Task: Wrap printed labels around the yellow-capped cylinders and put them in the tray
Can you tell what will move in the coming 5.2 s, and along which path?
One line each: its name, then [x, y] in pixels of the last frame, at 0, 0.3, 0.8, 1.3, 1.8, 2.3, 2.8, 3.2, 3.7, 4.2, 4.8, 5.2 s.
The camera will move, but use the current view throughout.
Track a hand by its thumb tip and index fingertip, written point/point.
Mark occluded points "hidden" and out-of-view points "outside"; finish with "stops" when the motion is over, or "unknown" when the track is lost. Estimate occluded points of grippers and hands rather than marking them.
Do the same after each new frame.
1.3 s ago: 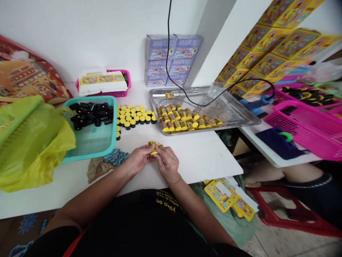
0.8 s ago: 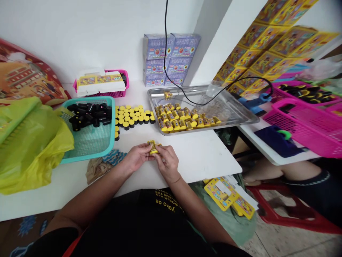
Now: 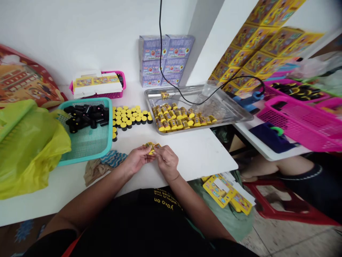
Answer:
yellow-capped cylinder with printed label: [151, 150] [151, 150] [151, 150] [158, 140] [171, 110] hidden hidden hidden hidden hidden hidden hidden
left hand: [153, 146]/[153, 149] [152, 147]/[153, 148] [152, 146]/[151, 147] [148, 141]/[148, 144] [142, 139]/[137, 146] [153, 148]/[148, 147] [116, 160]/[115, 158] [144, 157]/[139, 153] [151, 147]/[148, 151] [149, 146]/[149, 147] [146, 148]/[145, 153] [146, 147]/[143, 155]
right hand: [157, 153]/[153, 152] [153, 154]/[151, 147] [157, 152]/[153, 149] [159, 143]/[160, 138] [171, 110]/[174, 109] [163, 145]/[164, 148] [162, 146]/[162, 149] [163, 144]/[162, 147] [166, 145]/[164, 146] [158, 144]/[158, 146] [118, 140]/[119, 137] [115, 139]/[118, 136]

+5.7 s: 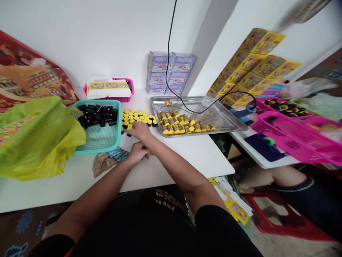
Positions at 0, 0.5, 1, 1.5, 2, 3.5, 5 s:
yellow-capped black cylinder: [130, 128] [157, 151] [159, 153] [165, 147] [162, 149] stops
printed yellow label sleeve: hidden [152, 146] [155, 145] [156, 150] [156, 149] [157, 154] [156, 153]
left hand: [152, 148]/[149, 150] [153, 146]/[152, 148] [155, 147]/[155, 150] [158, 155]/[152, 154] [159, 154]/[155, 152] [158, 150]/[158, 152] [159, 148]/[160, 152]
right hand: [129, 132]/[133, 131] [156, 150]/[159, 150] [159, 155]/[162, 154] [167, 146]/[167, 145] [162, 145]/[163, 148] [158, 144]/[161, 147] [159, 151]/[160, 149]

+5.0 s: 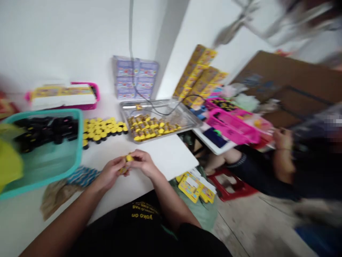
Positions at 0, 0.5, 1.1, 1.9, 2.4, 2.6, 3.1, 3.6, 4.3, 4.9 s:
printed yellow label sleeve: [125, 166] [130, 168] [128, 160] [123, 159] stops
left hand: [128, 161]/[130, 163] [133, 162]/[133, 166] [129, 159]/[131, 159] [123, 157]/[125, 157] [122, 154]/[127, 157] [122, 155]/[126, 157] [124, 156]/[127, 158] [124, 156]/[126, 158] [126, 157]/[126, 160] [125, 157]/[123, 161]
right hand: [127, 164]/[129, 161] [133, 171]/[132, 162] [123, 169]/[130, 158] [124, 167]/[124, 158] [125, 167]/[126, 157] stops

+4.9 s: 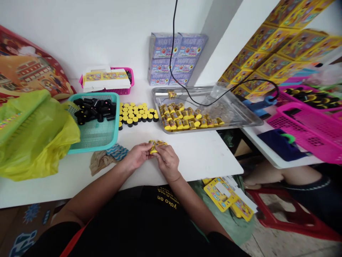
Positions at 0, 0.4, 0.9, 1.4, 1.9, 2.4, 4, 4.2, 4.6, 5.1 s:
yellow-capped black cylinder: [153, 148] [153, 148] [154, 148] [153, 151] [153, 149] [184, 128] hidden hidden hidden hidden
printed yellow label sleeve: [153, 146] [153, 146] [154, 147] [153, 148] [154, 147] [185, 128] hidden hidden hidden hidden
printed yellow label sleeve: hidden hidden hidden hidden hidden hidden hidden hidden [162, 145] [150, 140]
left hand: [154, 143]/[151, 146] [152, 141]/[153, 144] [155, 143]/[150, 148] [156, 142]/[152, 147] [154, 141]/[152, 147] [154, 141]/[153, 147] [120, 153]/[122, 152] [148, 150]/[142, 150] [159, 146]/[155, 147] [155, 139]/[153, 143]
right hand: [155, 153]/[154, 148] [154, 153]/[153, 145] [155, 152]/[153, 149] [154, 153]/[153, 148] [150, 155]/[153, 147] [181, 127]/[185, 128] [166, 144]/[168, 147] [168, 143]/[168, 146] [171, 142]/[170, 146] [159, 127]/[160, 124]

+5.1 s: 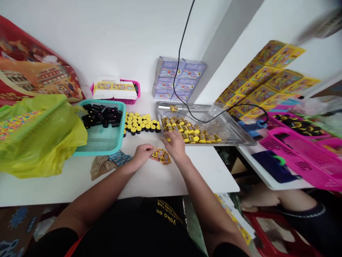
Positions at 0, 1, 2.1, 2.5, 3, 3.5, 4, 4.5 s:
yellow-capped black cylinder: [153, 128] [163, 150] [165, 153] [165, 156] stops
printed yellow label sleeve: [152, 150] [159, 156] [161, 157] [160, 160] [158, 160] [156, 160] [157, 160] [160, 154]
left hand: [157, 149]/[155, 153] [162, 158]/[154, 156] [162, 157]/[160, 155] [163, 156]/[161, 157] [162, 156]/[161, 156] [164, 155]/[159, 157] [163, 152]/[163, 157] [160, 148]/[162, 156]
right hand: [162, 138]/[163, 136] [164, 150]/[166, 149] [162, 151]/[167, 152] [162, 154]/[167, 154] [162, 154]/[165, 156] [161, 161]/[162, 158] [165, 161]/[163, 152] [160, 159]/[162, 151]

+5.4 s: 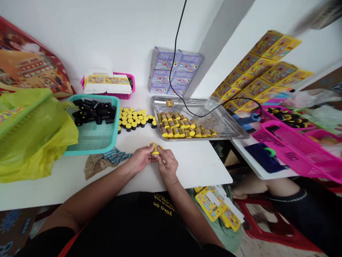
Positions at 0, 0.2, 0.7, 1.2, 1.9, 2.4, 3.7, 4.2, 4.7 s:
yellow-capped black cylinder: [155, 151] [154, 150] [153, 150] [154, 151] [156, 152] [157, 152] [154, 153] [155, 153] [159, 144]
right hand: [156, 154]/[156, 148] [155, 155]/[155, 148] [158, 155]/[155, 152] [158, 155]/[155, 152] [160, 154]/[158, 152] [158, 156]/[157, 150] [158, 156]/[154, 155] [157, 154]/[155, 149] [162, 146]/[163, 144]

